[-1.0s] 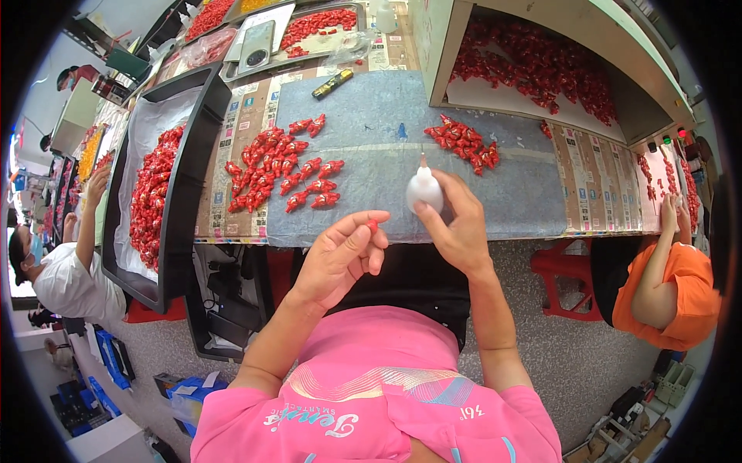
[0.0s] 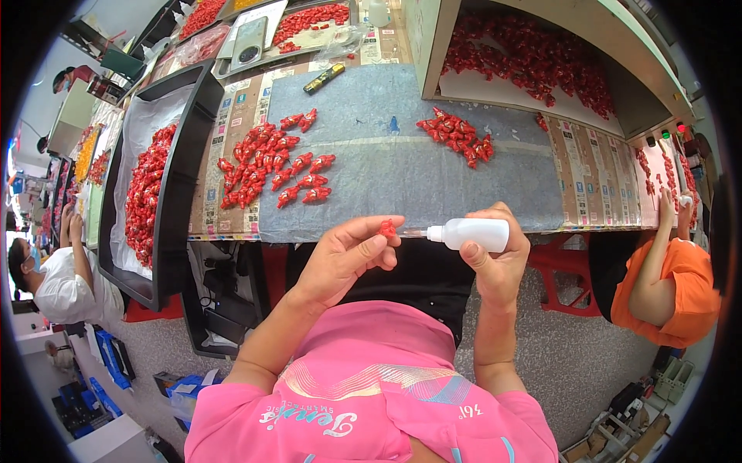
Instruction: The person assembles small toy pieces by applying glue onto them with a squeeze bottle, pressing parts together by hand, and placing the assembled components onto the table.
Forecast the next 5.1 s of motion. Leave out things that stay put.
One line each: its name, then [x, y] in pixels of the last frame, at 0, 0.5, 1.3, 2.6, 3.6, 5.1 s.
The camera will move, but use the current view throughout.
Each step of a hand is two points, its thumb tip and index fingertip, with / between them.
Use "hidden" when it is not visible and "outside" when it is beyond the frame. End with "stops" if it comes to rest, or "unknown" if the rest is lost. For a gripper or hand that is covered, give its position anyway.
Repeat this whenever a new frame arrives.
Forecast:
white squeeze glue bottle: [473, 235] [472, 233] [471, 239] [471, 240] [467, 244] [429, 181]
small red toy piece: [387, 229] [388, 231] [390, 234] [391, 236] [385, 238] [366, 239]
right hand: [459, 249]/[471, 220] [460, 244]/[470, 219] [457, 248]/[469, 224] [456, 249]/[470, 224] [451, 256]/[465, 230] [491, 80]/[491, 74]

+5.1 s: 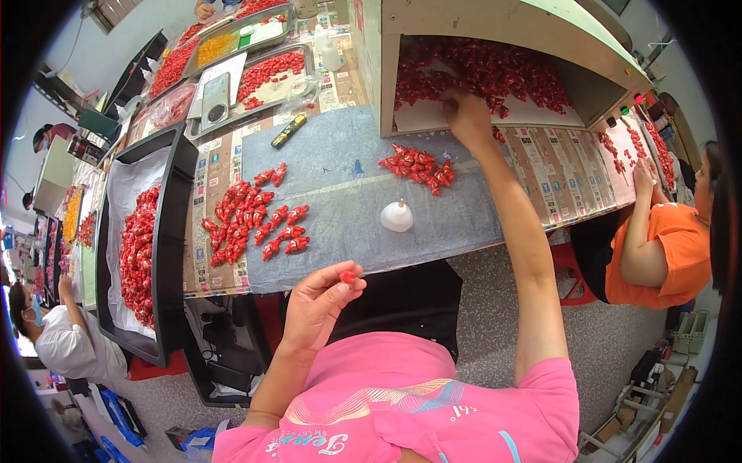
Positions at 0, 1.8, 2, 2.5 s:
small red toy piece: [348, 278] [375, 284] [378, 285] [381, 287]
left hand: [345, 286]/[349, 264] [367, 291]/[368, 273] [370, 294]/[370, 279] [373, 295]/[374, 288]
right hand: [445, 103]/[444, 97] [393, 291]/[389, 283] stops

